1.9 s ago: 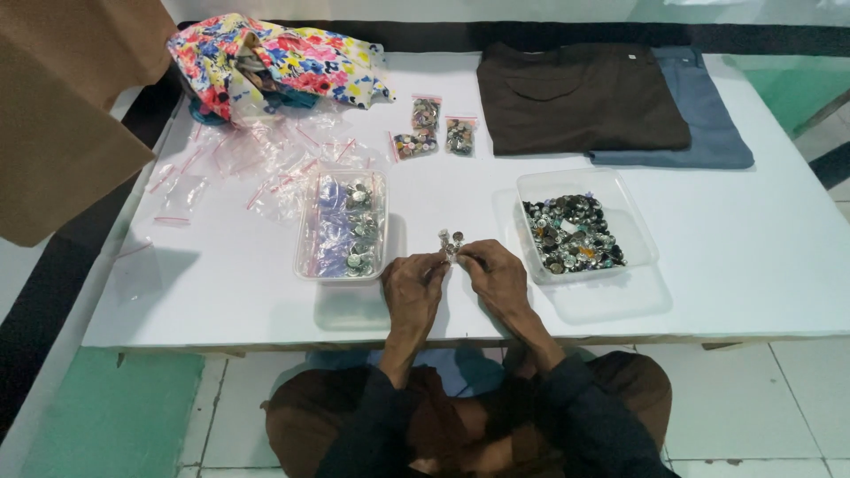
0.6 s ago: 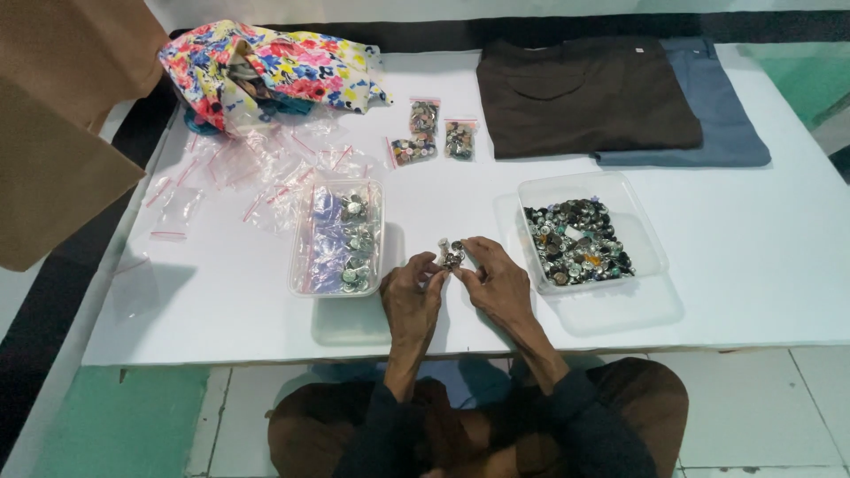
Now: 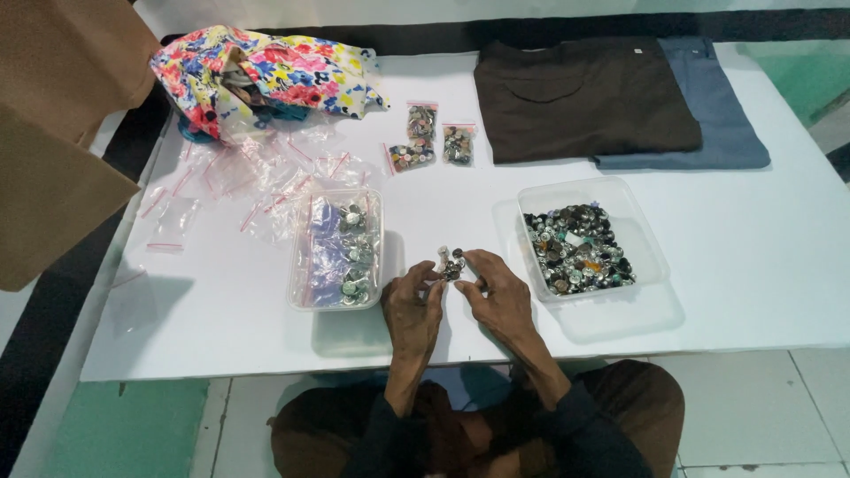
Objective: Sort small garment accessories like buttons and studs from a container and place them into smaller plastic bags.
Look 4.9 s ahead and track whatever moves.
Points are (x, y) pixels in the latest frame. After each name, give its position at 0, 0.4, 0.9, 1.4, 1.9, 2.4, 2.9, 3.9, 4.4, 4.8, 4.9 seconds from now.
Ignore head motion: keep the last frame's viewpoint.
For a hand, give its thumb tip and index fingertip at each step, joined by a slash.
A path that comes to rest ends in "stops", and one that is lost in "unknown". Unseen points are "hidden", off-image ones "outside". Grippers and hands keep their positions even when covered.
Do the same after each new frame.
small metal button: hidden hidden hidden hidden hidden hidden (594, 214) (520, 242) (458, 276) stops
left hand: (443, 282)/(435, 265) (445, 283)/(434, 264) (492, 277)/(489, 263) (578, 249)/(582, 246) (582, 228)/(589, 217) (576, 220)/(582, 213) (588, 213)/(592, 205) (509, 249)/(510, 239) (454, 284)/(454, 276) stops
right hand: (458, 282)/(465, 255) (460, 281)/(467, 256) (519, 280)/(518, 272) (608, 239)/(608, 244) (602, 222)/(588, 229) (609, 228)/(602, 226) (601, 222)/(600, 212) (528, 246)/(522, 231) (464, 281)/(460, 275) stops

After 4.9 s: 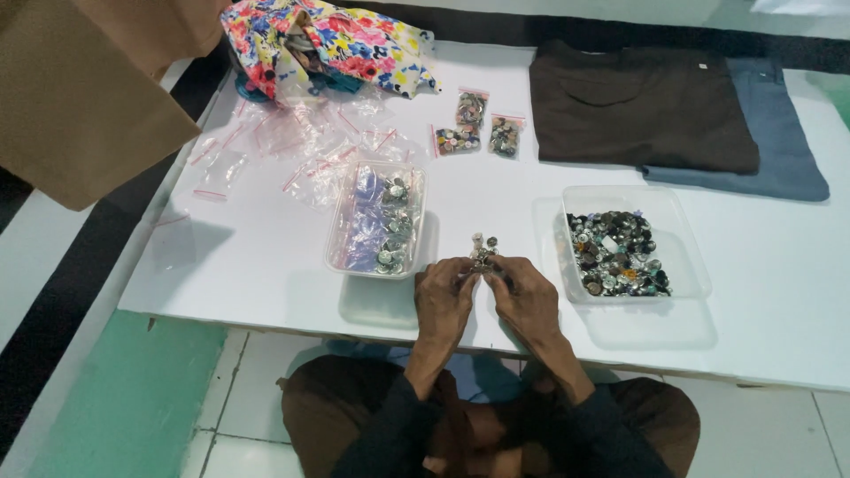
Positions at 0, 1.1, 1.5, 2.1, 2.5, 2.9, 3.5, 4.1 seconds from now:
small clear zip bag with red seal: hidden hidden hidden hidden hidden (419, 150) (419, 121) (468, 154)
left hand: (478, 278)/(474, 266) (464, 290)/(457, 282) (344, 278)/(335, 279) (398, 146)/(403, 136) (405, 149)/(412, 146) (403, 148)/(406, 135) (407, 102)/(402, 99) (465, 145)/(461, 143)
right hand: (487, 274)/(492, 261) (478, 273)/(491, 249) (461, 204)/(464, 178) (425, 146)/(422, 123) (435, 160)/(430, 147) (437, 147)/(429, 144) (426, 132)/(433, 99) (496, 144)/(510, 115)

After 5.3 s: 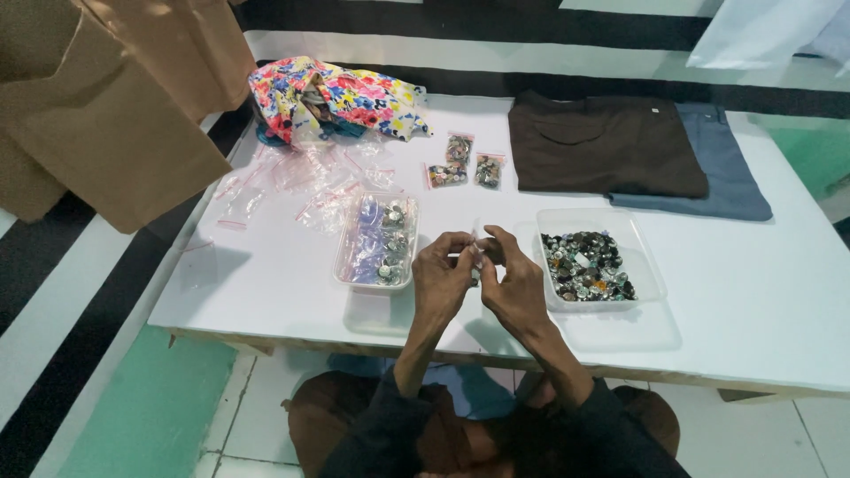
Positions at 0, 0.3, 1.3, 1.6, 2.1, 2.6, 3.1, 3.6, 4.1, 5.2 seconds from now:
small clear zip bag with red seal: (475, 243) (472, 255) (479, 246) (478, 252) (490, 275) (482, 271) (456, 259) stops
left hand: (473, 250)/(476, 242) (471, 255)/(475, 252) (465, 254)/(477, 235) (468, 255)/(477, 241) (482, 285)/(501, 266) (475, 281)/(479, 277) (444, 266)/(447, 263) (446, 261)/(447, 262) stops
right hand: (485, 260)/(484, 226) (479, 260)/(480, 229) (501, 253)/(479, 247) (493, 257)/(479, 260) (507, 270)/(506, 270) (501, 279)/(489, 275) (483, 268)/(473, 253) (490, 269)/(481, 262) (480, 251)/(479, 237) (473, 263)/(467, 255)

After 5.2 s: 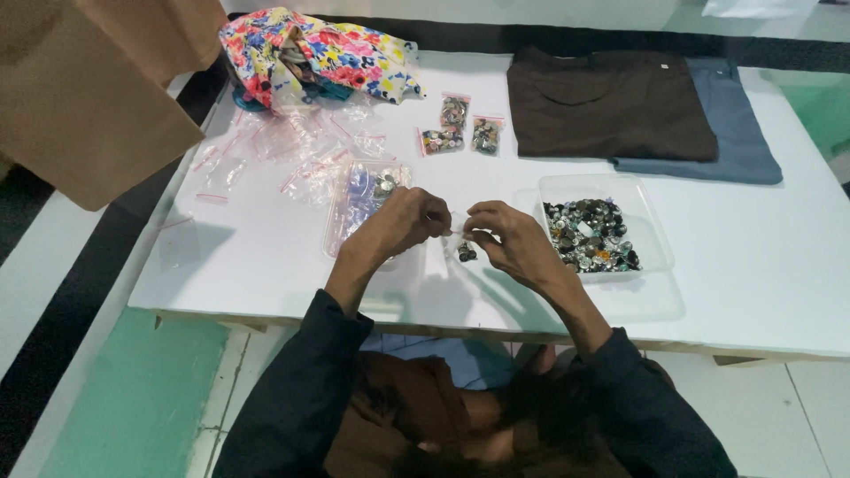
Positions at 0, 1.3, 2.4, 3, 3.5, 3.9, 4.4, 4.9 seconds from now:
small clear zip bag with red seal: (453, 236) (441, 240) (440, 240) (431, 242) stops
small bunch of metal buttons: (466, 251) (466, 251) (466, 251) (466, 251) (437, 253) stops
left hand: (442, 231)/(447, 233) (432, 235)/(439, 229) stops
right hand: (471, 234)/(464, 226) (483, 245)/(482, 237) (469, 258)/(461, 252) (445, 220)/(433, 213) (453, 247)/(455, 239) (466, 227)/(465, 216) (458, 209)/(454, 196) (464, 219)/(463, 209)

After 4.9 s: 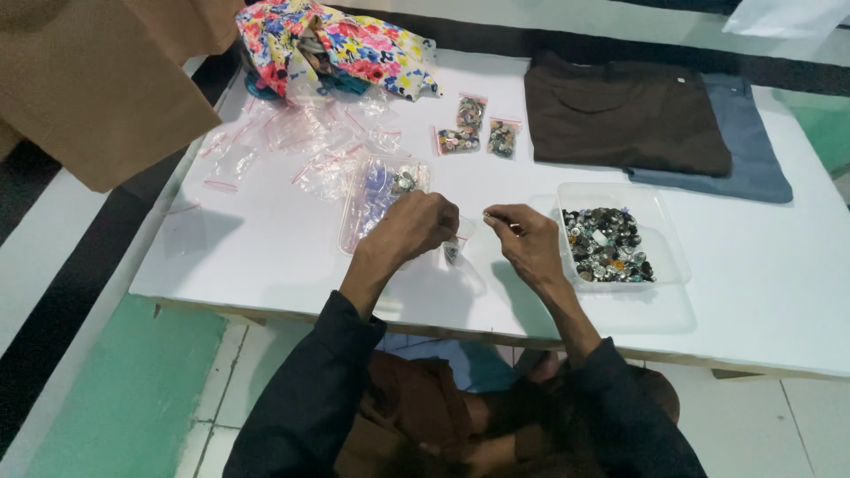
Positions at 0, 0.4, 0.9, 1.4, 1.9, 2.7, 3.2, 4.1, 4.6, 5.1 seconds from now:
small clear zip bag with red seal: (456, 242) (457, 242) (467, 239) (477, 258) (458, 209) (392, 185) (382, 191) (387, 191) (396, 188) (396, 188)
small bunch of metal buttons: (452, 251) (454, 250) (467, 253) (476, 267) (461, 226) (399, 189) (388, 191) (392, 192) (407, 192) (407, 192)
left hand: (448, 235)/(455, 231) (450, 235)/(459, 223) (481, 232)/(473, 172) (478, 248)/(479, 244) (439, 186)/(438, 189) (368, 184)/(361, 158) (369, 189)/(373, 174) (382, 179)/(375, 167) (526, 205)/(528, 191) (545, 218)/(566, 206)
right hand: (488, 219)/(487, 210) (476, 222)/(478, 203) (487, 236)/(486, 198) (486, 240)/(481, 240) (470, 230)/(470, 219) (415, 183)/(422, 167) (392, 211)/(389, 185) (396, 208)/(397, 171) (580, 207)/(572, 203) (582, 236)/(570, 220)

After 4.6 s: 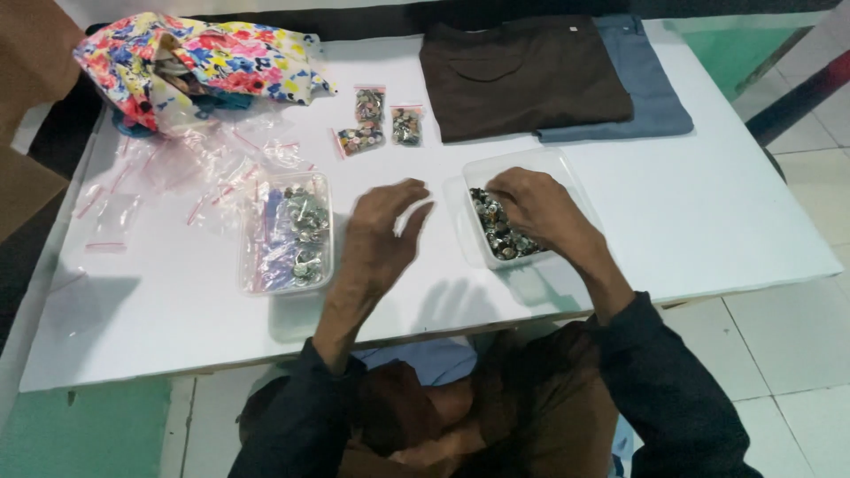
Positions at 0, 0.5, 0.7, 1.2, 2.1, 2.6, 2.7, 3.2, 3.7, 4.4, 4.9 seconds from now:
round silver button: hidden hidden hidden hidden hidden hidden hidden hidden hidden (511, 194) (424, 214)
left hand: (433, 209)/(429, 195) (469, 208)/(488, 192) (471, 204)/(487, 194) (477, 213)/(491, 207) (482, 213)/(495, 203) (482, 205)/(495, 199) (486, 208)/(500, 199) (486, 210)/(495, 203) (483, 222)/(487, 202) (491, 200)/(500, 193) (415, 217)/(417, 209)
right hand: (496, 194)/(488, 190) (509, 218)/(495, 205) (499, 222)/(492, 218) (529, 225)/(523, 225) (516, 224)/(502, 221) (515, 208)/(502, 207) (513, 209)/(506, 214) (514, 214)/(502, 221) (498, 224)/(502, 220) (518, 195)/(506, 188) (434, 217)/(426, 214)

